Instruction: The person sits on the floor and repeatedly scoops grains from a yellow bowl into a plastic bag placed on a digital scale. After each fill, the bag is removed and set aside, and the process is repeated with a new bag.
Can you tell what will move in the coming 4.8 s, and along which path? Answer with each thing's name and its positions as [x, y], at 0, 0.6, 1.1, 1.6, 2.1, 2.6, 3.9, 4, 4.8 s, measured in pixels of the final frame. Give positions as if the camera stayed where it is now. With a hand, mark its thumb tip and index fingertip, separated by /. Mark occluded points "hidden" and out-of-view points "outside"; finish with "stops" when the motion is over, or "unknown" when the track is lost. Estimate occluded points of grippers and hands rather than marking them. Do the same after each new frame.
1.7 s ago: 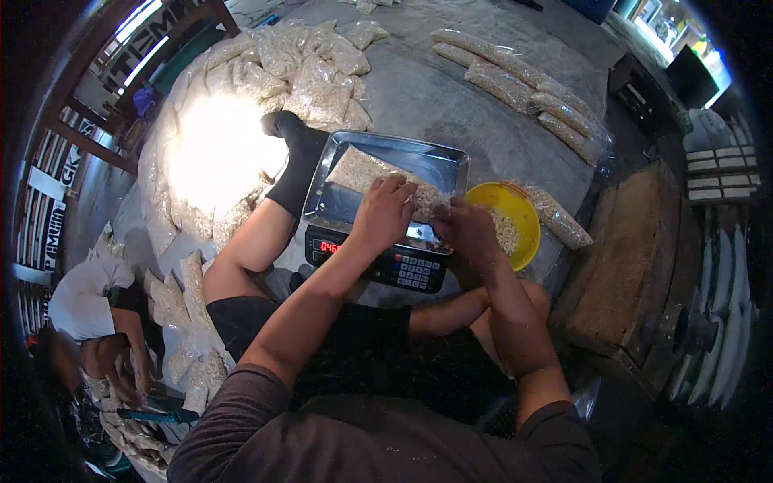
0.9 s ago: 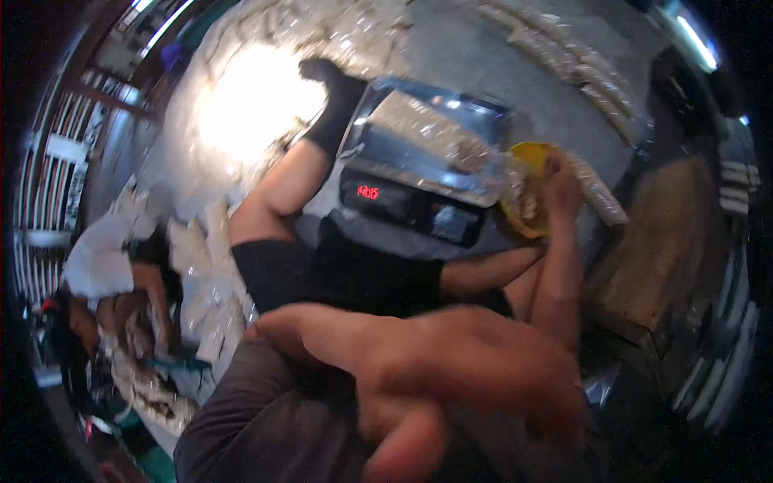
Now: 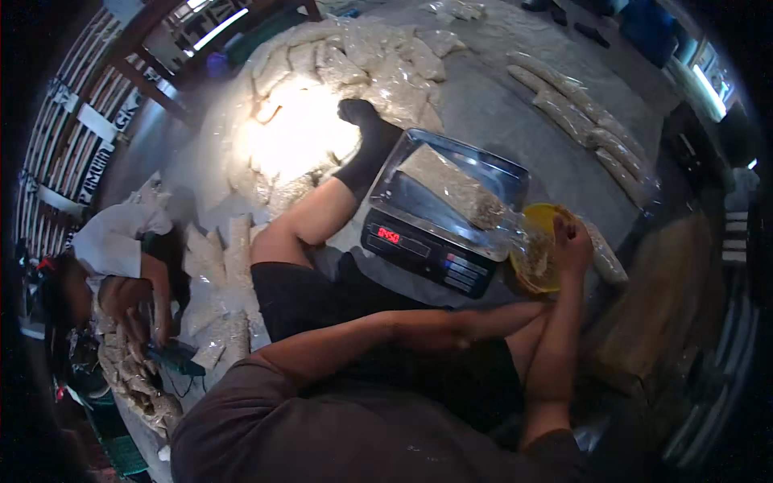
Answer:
clear plastic bag of grains: [453, 187] [453, 187] [451, 183] [271, 275] [257, 352] hidden hidden hidden hidden
clear plastic bag of grains: [621, 152] [621, 152] [621, 152] [621, 152] [621, 152] [621, 152] [498, 156] [491, 157] [469, 189]
left hand: [462, 343]/[469, 341] [449, 345]/[446, 341] [516, 237]/[521, 217] [184, 274]/[210, 258] [227, 314]/[224, 312] [337, 185]/[316, 186] [353, 178]/[329, 181] [356, 179]/[332, 180] [386, 257]/[375, 241]
right hand: [557, 221]/[564, 229] [566, 221]/[566, 225] [560, 229]/[562, 230] [566, 230]/[559, 229] [562, 225]/[569, 225] [596, 183]/[588, 191] [588, 139]/[589, 150] [571, 159]/[571, 169] [554, 234]/[565, 225]

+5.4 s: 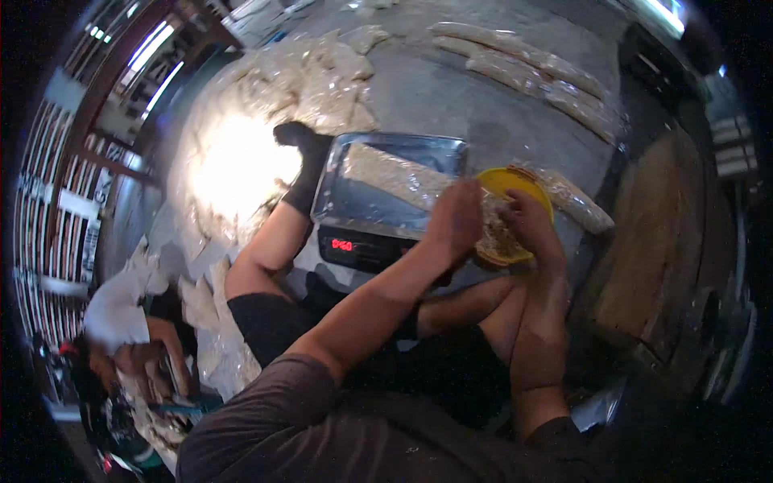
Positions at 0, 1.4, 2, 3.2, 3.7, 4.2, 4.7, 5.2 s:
clear plastic bag of grains: [399, 178] [388, 167] [389, 172] [383, 166] [236, 311] [266, 385] hidden hidden
left hand: [477, 204]/[475, 191] [423, 187]/[425, 178] [432, 263]/[434, 254] [462, 202]/[464, 182] [159, 315]/[171, 304] [237, 354]/[239, 354] [302, 189]/[285, 187] [303, 180]/[285, 190]
right hand: [498, 208]/[506, 193] [436, 218]/[444, 212] [503, 188]/[514, 195] [514, 190]/[523, 188] [524, 179]/[520, 178] [547, 177]/[548, 168] [527, 114]/[532, 123] [537, 76]/[548, 82]

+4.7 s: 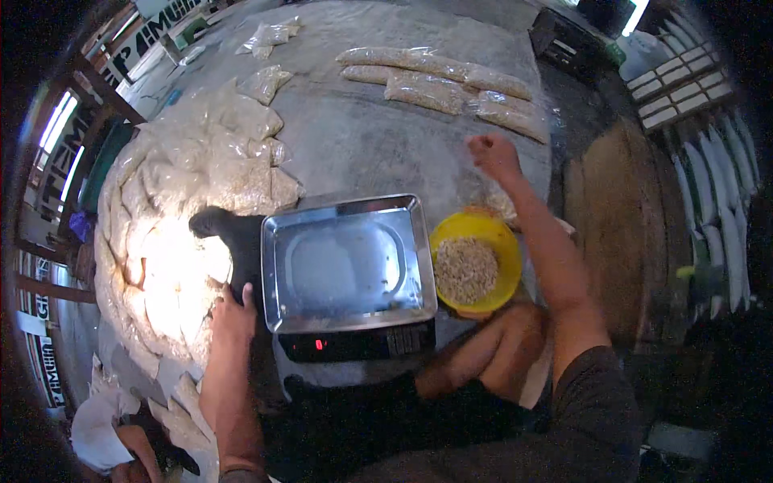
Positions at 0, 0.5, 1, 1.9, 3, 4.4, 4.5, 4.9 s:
clear plastic bag of grains: [425, 93] [418, 95] [557, 193] [341, 259] [337, 265] [339, 255] [337, 258] [342, 262]
left hand: [244, 286]/[223, 285] [241, 275]/[224, 288] [252, 266]/[240, 280] [362, 416]/[330, 389] [419, 289]/[409, 292] [368, 266]/[361, 258] [367, 270]/[359, 262] [440, 387]/[444, 391]
right hand: [468, 142]/[472, 148] [461, 91]/[472, 94] [534, 39]/[542, 49] [491, 233]/[495, 221] [434, 287]/[418, 279] [410, 276]/[423, 272] [431, 263]/[431, 260] [479, 226]/[474, 228]

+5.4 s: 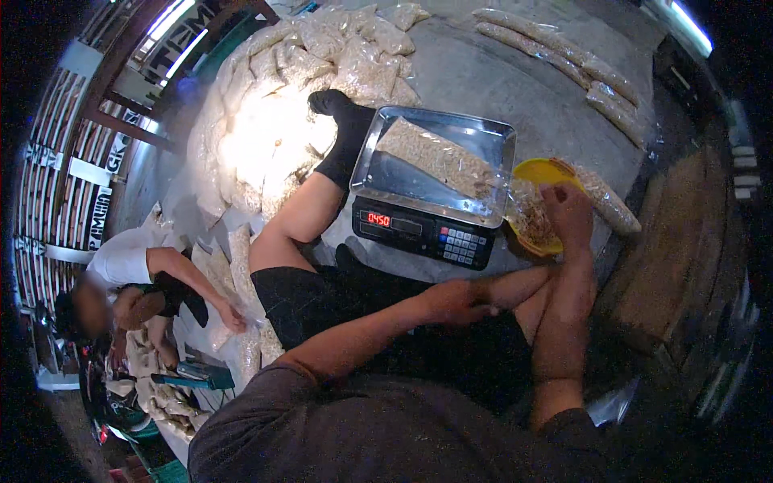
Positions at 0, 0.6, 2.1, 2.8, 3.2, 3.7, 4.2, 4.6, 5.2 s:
clear plastic bag of grains: [435, 157] [390, 164] hidden hidden hidden hidden hidden hidden hidden
clear plastic bag of grains: [616, 118] [616, 118] [621, 119] [501, 100] [450, 155] [437, 157] [442, 158] [442, 155] [438, 152]
left hand: [491, 312]/[488, 301] [378, 168]/[367, 151] [289, 181]/[277, 190] [325, 175]/[312, 187] [333, 191]/[313, 177] [400, 268]/[386, 251] [533, 201]/[525, 193] [497, 184]/[492, 181] [458, 165]/[457, 155]
right hand: [550, 186]/[556, 187] [554, 183]/[551, 178] [667, 140]/[660, 141] [602, 50]/[602, 63] [550, 172]/[551, 174] [556, 190]/[562, 189] [538, 201]/[538, 197] [522, 190]/[525, 178] [483, 197]/[494, 188]

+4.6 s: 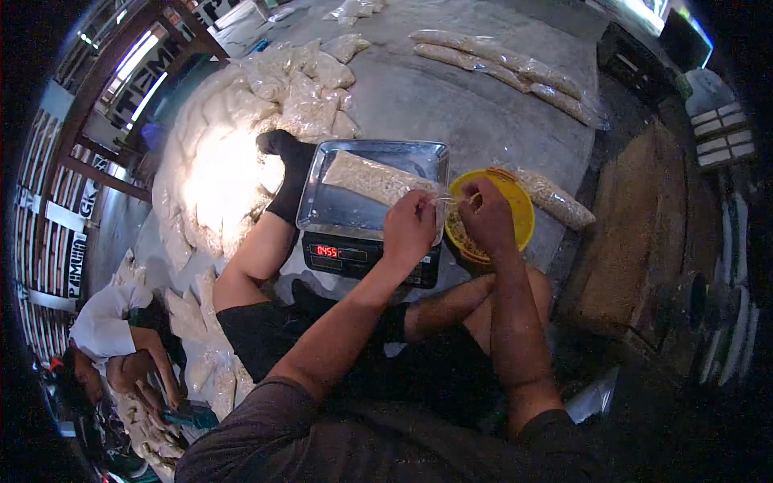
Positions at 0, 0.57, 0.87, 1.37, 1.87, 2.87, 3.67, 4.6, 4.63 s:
left hand: [431, 202]/[428, 199] [393, 189]/[392, 180] [395, 187]/[393, 178] [425, 297]/[424, 280] [435, 334]/[433, 309] [421, 241]/[412, 207] [403, 212]/[404, 188] [450, 321]/[452, 291] [450, 321]/[452, 291]
right hand: [460, 204]/[462, 191] [424, 216]/[435, 205] [424, 223]/[435, 215] [490, 187]/[499, 197] [504, 179]/[512, 184] [456, 219]/[459, 208] [422, 214]/[432, 204] [501, 182]/[510, 188] [503, 182]/[513, 188]

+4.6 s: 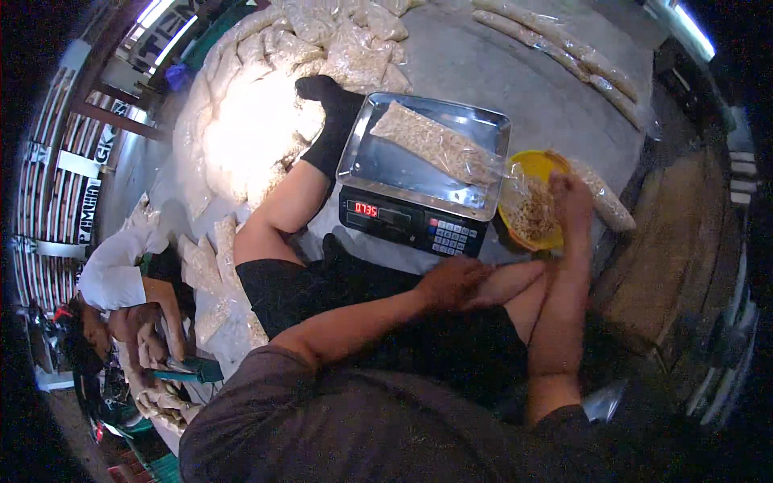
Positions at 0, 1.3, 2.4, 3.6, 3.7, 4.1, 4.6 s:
clear plastic bag of grains: [436, 144] [207, 354] hidden hidden hidden hidden hidden
clear plastic bag of grains: [504, 25] hidden [497, 25] [424, 132] [422, 145] stops
left hand: [483, 301]/[488, 269] [139, 317]/[149, 311] [344, 106]/[307, 108] [309, 199]/[290, 173] [308, 225]/[284, 193] [434, 332]/[419, 281] [511, 282]/[496, 261]
right hand: [554, 167]/[560, 174] [570, 175]/[569, 174] [547, 49]/[544, 53] [519, 140]/[517, 150] [521, 154]/[522, 162] [531, 178]/[542, 175] [526, 190]/[533, 179]

